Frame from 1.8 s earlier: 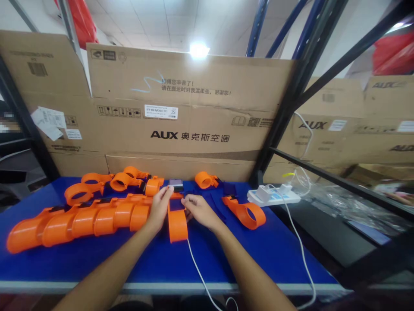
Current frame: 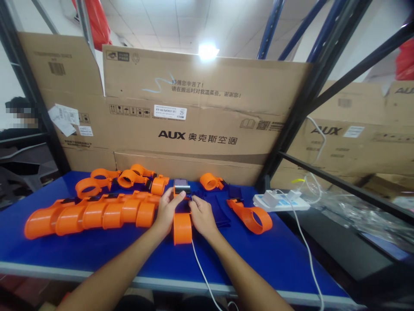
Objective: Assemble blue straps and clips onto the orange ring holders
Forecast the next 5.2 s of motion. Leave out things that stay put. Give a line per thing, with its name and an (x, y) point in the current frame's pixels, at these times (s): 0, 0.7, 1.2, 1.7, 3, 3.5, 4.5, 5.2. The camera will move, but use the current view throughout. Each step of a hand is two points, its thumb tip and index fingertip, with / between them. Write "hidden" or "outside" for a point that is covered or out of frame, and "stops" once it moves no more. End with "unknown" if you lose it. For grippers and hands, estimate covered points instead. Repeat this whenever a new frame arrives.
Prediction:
blue strap: (183, 206) (185, 198) (212, 203) (210, 205) (223, 209) stops
right hand: (191, 201)/(194, 209) (191, 200)/(197, 208) (220, 191)/(217, 188) (219, 198)/(219, 193) (192, 204)/(189, 190) (190, 205)/(188, 190) (193, 208)/(189, 196) (193, 209)/(189, 197)

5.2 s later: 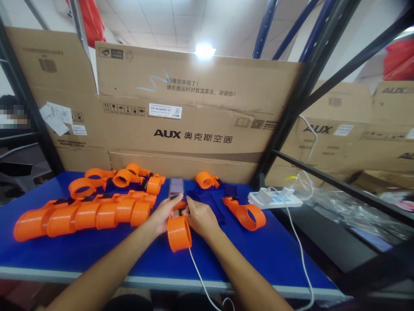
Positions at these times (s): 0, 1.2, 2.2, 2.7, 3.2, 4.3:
orange ring holder: (179, 230) (179, 231) (178, 231) (177, 230) (172, 225) (175, 232)
black clip: hidden (178, 197) (178, 199) (183, 198) (187, 202) hidden
left hand: (182, 194)/(180, 201) (182, 193)/(181, 196) (184, 194)/(183, 196) (179, 191)/(180, 198) (172, 186)/(177, 195) (179, 191)/(181, 200)
right hand: (189, 208)/(184, 195) (188, 204)/(184, 192) (209, 182)/(207, 182) (184, 202)/(179, 195) (188, 202)/(186, 198) (185, 196)/(184, 197)

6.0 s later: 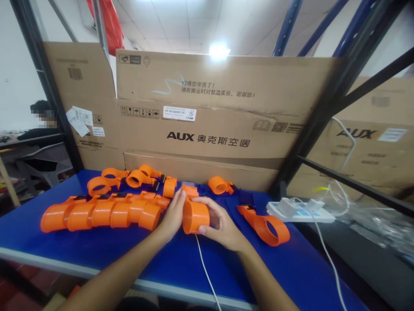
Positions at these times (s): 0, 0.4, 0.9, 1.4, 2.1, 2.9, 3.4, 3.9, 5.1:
orange ring holder: (195, 214) (191, 204) (163, 170) (145, 172) (136, 181) stops
orange ring holder: (137, 179) (137, 179) (136, 178) (120, 151) (163, 175) (182, 224) (181, 226) (183, 237) (182, 237)
blue strap: hidden hidden hidden (124, 162) (177, 181) (187, 204) (186, 206) (187, 215) (185, 215)
black clip: hidden hidden hidden (137, 148) (183, 170) (190, 190) (186, 191) (188, 197) (186, 198)
left hand: (185, 195)/(188, 190) (148, 177)/(152, 165) (137, 179)/(140, 171) (119, 148)/(121, 143) (166, 172)/(166, 165) (184, 192)/(185, 193) (183, 193)/(184, 192) (188, 199)/(190, 196) (187, 198)/(188, 194)
right hand: (199, 228)/(194, 200) (200, 200)/(192, 191) (167, 162)/(167, 164) (141, 165)/(150, 166) (186, 163)/(182, 164) (191, 201)/(191, 192) (192, 202)/(197, 210) (197, 212)/(197, 218) (195, 210)/(199, 218)

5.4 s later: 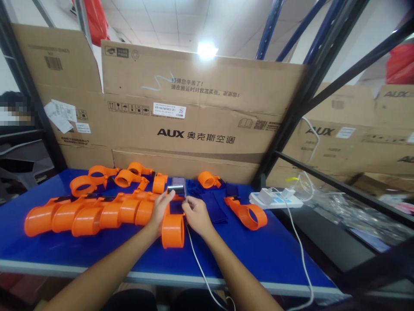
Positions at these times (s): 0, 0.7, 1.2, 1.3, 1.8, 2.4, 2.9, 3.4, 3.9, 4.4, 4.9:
blue strap: (178, 206) (205, 198) (207, 203) (207, 203) (219, 208) stops
left hand: (175, 190)/(177, 190) (176, 191)/(180, 194) (182, 194)/(182, 200) (182, 195)/(183, 200) (180, 194)/(182, 195) (182, 196)/(180, 199) (178, 191)/(176, 202) (180, 192)/(180, 200) (182, 194)/(182, 201) (183, 194)/(181, 201) (177, 190)/(175, 197)
right hand: (184, 203)/(188, 210) (212, 187)/(211, 183) (219, 197)/(218, 190) (218, 199)/(218, 192) (189, 201)/(188, 187) (187, 204)/(184, 188) (184, 205)/(182, 188) (188, 206)/(184, 192) (188, 209)/(183, 197) (187, 207)/(184, 199) (183, 206)/(181, 194)

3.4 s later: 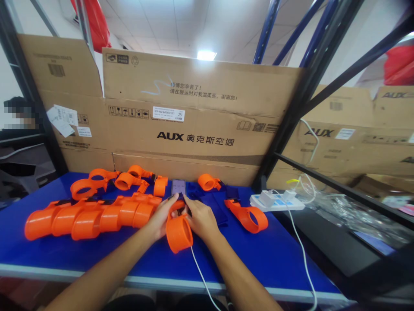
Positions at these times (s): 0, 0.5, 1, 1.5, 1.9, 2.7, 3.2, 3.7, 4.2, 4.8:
orange ring holder: (179, 231) (179, 233) (178, 234) (172, 234) (173, 237) (173, 237) (172, 236) (180, 231) (167, 226) (167, 229)
black clip: hidden hidden hidden (178, 200) (180, 201) (179, 203) (178, 202) (185, 197) (189, 206) hidden
left hand: (179, 194)/(179, 202) (181, 196)/(181, 204) (182, 197)/(180, 204) (176, 192)/(175, 199) (179, 195)/(177, 201) (179, 194)/(179, 201) (178, 194)/(178, 200) (175, 199)/(176, 193) (169, 189)/(167, 187) (170, 191)/(170, 188)
right hand: (187, 209)/(184, 195) (188, 211)/(183, 200) (187, 210)/(184, 201) (182, 208)/(180, 196) (184, 209)/(181, 200) (202, 190)/(202, 189) (198, 191)/(194, 187) (188, 200)/(185, 193) (185, 207)/(181, 201) (174, 213)/(172, 205)

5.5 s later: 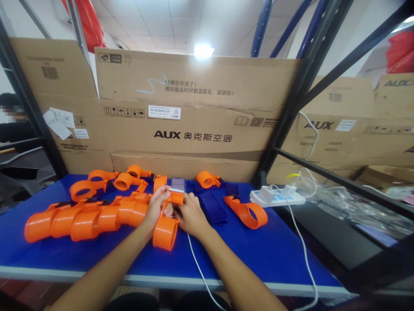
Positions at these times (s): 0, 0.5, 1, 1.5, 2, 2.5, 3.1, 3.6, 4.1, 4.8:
orange ring holder: (166, 228) (168, 229) (176, 229) (168, 225) (160, 222) (169, 219) (188, 198) (182, 198) (171, 192) (143, 163)
orange ring holder: (135, 172) (135, 172) (135, 172) (135, 172) (135, 172) (135, 172) (135, 172) (139, 172) (128, 166) (112, 156)
thin metal strip: (176, 191) (180, 194) (182, 193) (194, 185) hidden hidden hidden hidden hidden hidden
left hand: (170, 192)/(169, 187) (175, 194)/(175, 191) (182, 198)/(180, 192) (171, 190)/(172, 187) (157, 184)/(166, 181) (159, 184)/(166, 183) (182, 199)/(182, 186) (138, 170)/(139, 166) unknown
right hand: (176, 209)/(173, 205) (184, 196)/(180, 195) (186, 194)/(186, 193) (198, 188)/(198, 187) (173, 214)/(174, 215) (181, 209)/(176, 193) (190, 198)/(190, 185) (185, 194)/(184, 186) (176, 194)/(174, 181) (143, 158)/(147, 157)

